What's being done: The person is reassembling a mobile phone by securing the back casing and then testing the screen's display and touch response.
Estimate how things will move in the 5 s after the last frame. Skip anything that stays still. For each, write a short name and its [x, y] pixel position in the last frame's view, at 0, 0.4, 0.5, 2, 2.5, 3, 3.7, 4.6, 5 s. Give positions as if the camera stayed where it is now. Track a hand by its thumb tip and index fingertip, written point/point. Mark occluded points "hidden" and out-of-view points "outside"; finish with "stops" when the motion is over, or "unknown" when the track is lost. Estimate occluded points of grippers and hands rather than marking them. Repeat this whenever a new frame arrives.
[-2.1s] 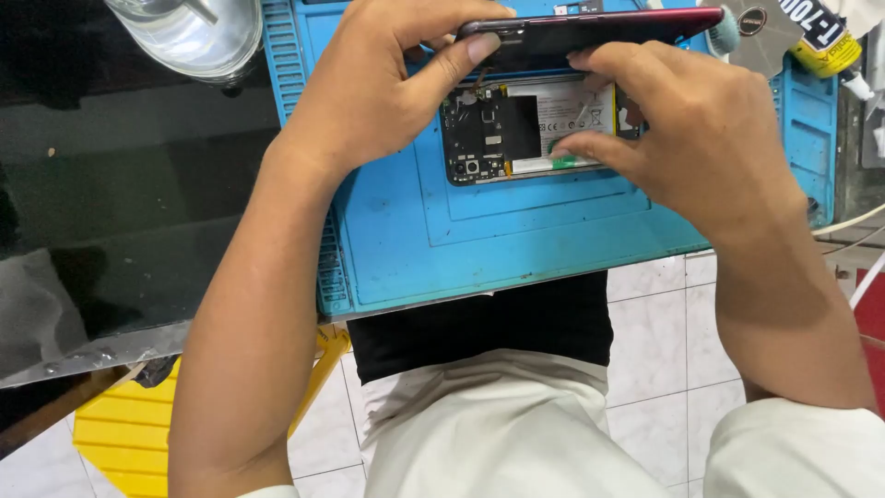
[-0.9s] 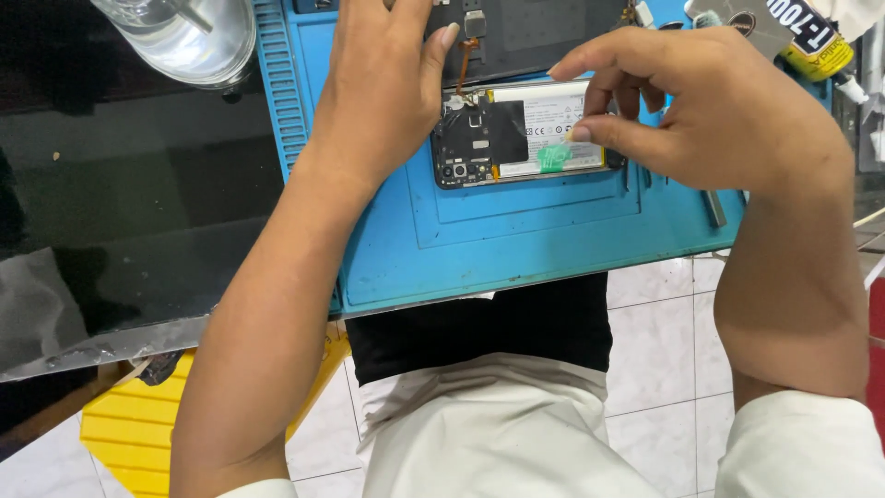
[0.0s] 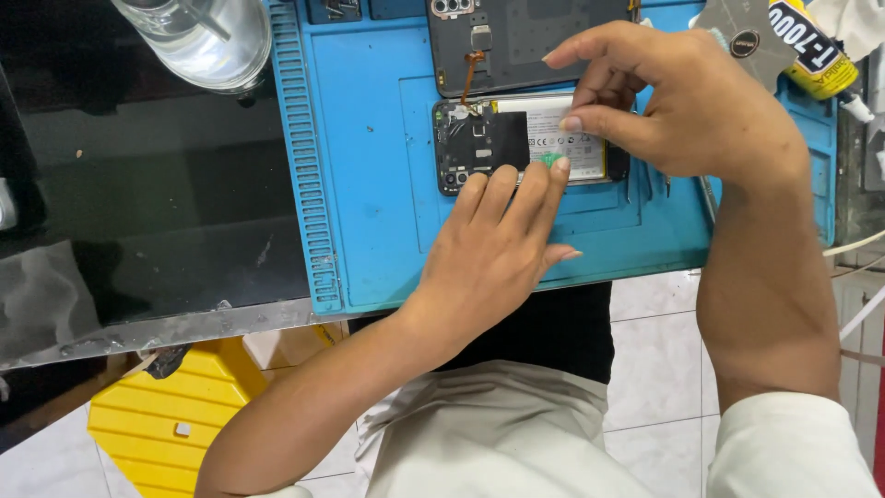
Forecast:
Vivo smartphone body: [531, 141] [531, 141] [531, 141] [531, 141] [531, 141] [531, 141] [531, 141] [527, 148] [542, 104]
red-black phone back cover: [531, 41] [531, 41] [531, 41] hidden [530, 36] [542, 40] [529, 130] [533, 137] [547, 89]
left hand: [573, 253]/[561, 159] [592, 256]/[555, 158] [589, 249]/[546, 178] [519, 44]/outside [424, 16]/outside [430, 21]/[432, 21] [439, 212]/[467, 132] [445, 225]/[460, 149] [471, 123]/[489, 73]
right hand: [572, 117]/[556, 68] [572, 113]/[565, 32] [567, 116]/[565, 31] unknown

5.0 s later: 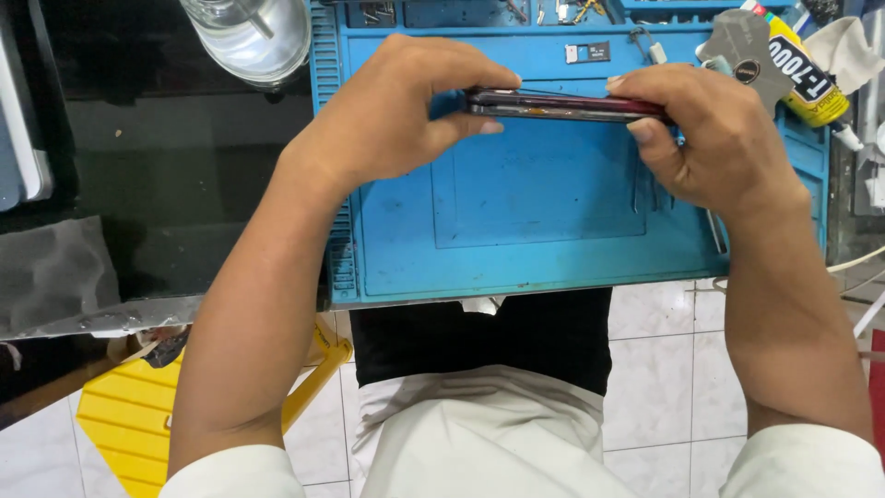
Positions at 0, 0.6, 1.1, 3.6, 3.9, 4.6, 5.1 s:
Vivo smartphone body: [570, 111] [587, 57] [548, 59] [636, 80] [637, 82] [600, 97] [595, 96]
red-black phone back cover: [570, 101] [590, 50] [555, 68] [584, 106] [587, 109] [572, 115] [571, 110]
left hand: [498, 128]/[518, 83] [518, 95]/outside [525, 62]/outside [507, 121]/[523, 85] [509, 125]/[519, 88] [510, 127]/[519, 98] [509, 124]/[515, 94]
right hand: [640, 127]/[622, 86] [629, 97]/[654, 60] [608, 153]/[599, 79] unknown

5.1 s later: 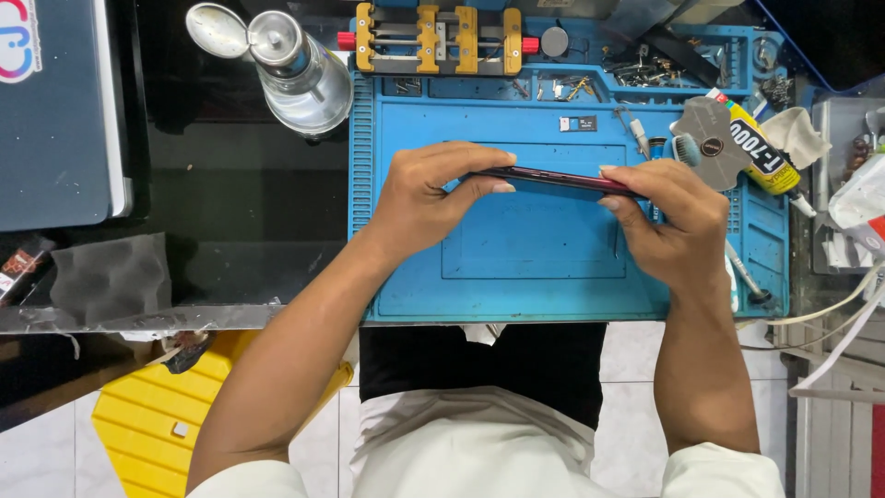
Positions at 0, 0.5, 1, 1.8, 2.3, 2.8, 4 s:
Vivo smartphone body: [553, 183] [554, 188] [562, 189] [568, 179] [569, 176] [551, 197] [601, 143]
red-black phone back cover: [555, 176] [554, 181] [565, 169] [569, 147] [570, 161] [551, 191] [605, 137]
left hand: [504, 184]/[509, 163] [502, 185]/[510, 171] [501, 177]/[504, 154] [493, 163]/[494, 138] [498, 171]/[497, 148] [520, 193]/[531, 178] [583, 148]/[594, 116]
right hand: [604, 199]/[611, 174] [604, 199]/[609, 181] [632, 199]/[642, 161] [627, 202]/[628, 192] [623, 208]/[644, 162] [577, 202]/[582, 194] [577, 156]/[610, 88]

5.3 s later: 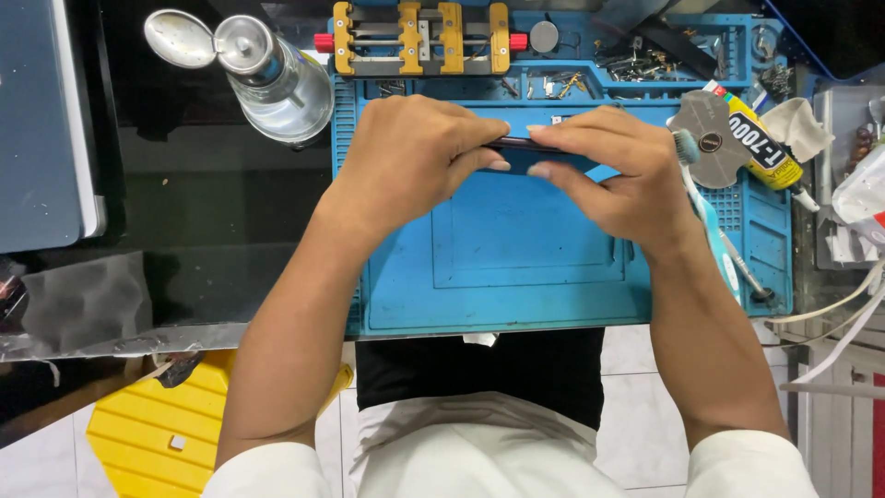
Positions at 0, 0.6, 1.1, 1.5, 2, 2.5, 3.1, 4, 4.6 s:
Vivo smartphone body: [523, 154] [501, 148] [537, 95] [537, 120] [562, 158] [593, 201] [603, 133] [544, 146] [537, 145]
red-black phone back cover: [520, 141] [501, 128] [517, 25] [535, 92] [567, 148] [594, 196] [599, 104] [541, 129] [523, 122]
left hand: [504, 149]/[476, 156] [460, 137]/[466, 110] [481, 99]/[480, 63] [509, 127]/[499, 82] [547, 171]/[548, 128] [572, 220]/[579, 177] [552, 165]/[542, 116] [514, 149]/[506, 126] [494, 146]/[495, 130]
right hand: [536, 163]/[539, 135] [536, 154]/[542, 129] [593, 121]/[604, 93] [560, 151]/[579, 118] [551, 179]/[574, 131] [578, 214]/[592, 184] [659, 142]/[693, 111] [566, 145]/[573, 127] [573, 140]/[549, 123]

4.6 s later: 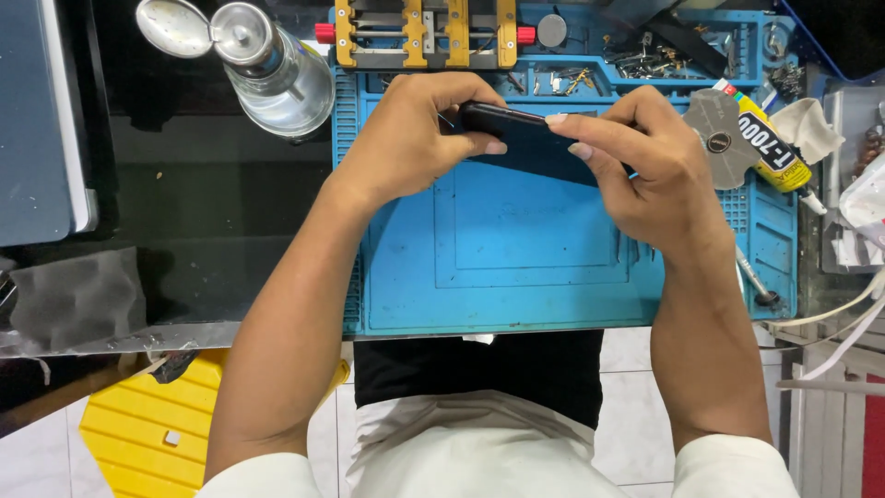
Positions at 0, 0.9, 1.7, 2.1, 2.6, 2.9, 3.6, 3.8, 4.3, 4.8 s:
Vivo smartphone body: [546, 144] [527, 147] [496, 139] [521, 168] stops
left hand: [502, 144]/[505, 127] [500, 77]/[495, 67] [411, 42]/[561, 80] [439, 55]/[583, 133] [442, 59]/[585, 133] [442, 59]/[581, 138] stops
right hand: [583, 139]/[560, 121] [569, 151]/[559, 117] [621, 102]/[591, 115] [583, 119]/[558, 88] [585, 118]/[557, 101] [582, 117]/[553, 108] [577, 117]/[548, 108] [577, 117]/[547, 108] [575, 117]/[544, 122] [573, 118]/[544, 121]

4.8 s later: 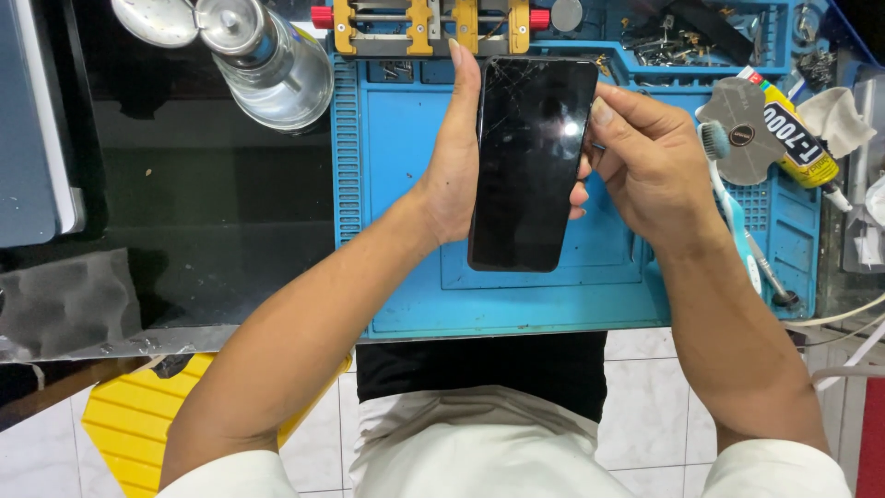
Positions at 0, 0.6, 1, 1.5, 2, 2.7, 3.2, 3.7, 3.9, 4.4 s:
left hand: [447, 47]/[597, 137] [449, 47]/[599, 132] [449, 47]/[597, 135] [451, 47]/[597, 137] [449, 44]/[597, 136] [450, 45]/[598, 133] [451, 50]/[601, 125] [451, 48]/[600, 124] [453, 47]/[597, 127] [476, 50]/[596, 114]
right hand: [591, 111]/[558, 113] [591, 111]/[559, 109] [590, 110]/[559, 110] [591, 108]/[560, 115] [591, 108]/[560, 113] [591, 107]/[560, 115] [595, 104]/[568, 113] [595, 105]/[566, 115] [596, 103]/[566, 110] [607, 96]/[587, 141]

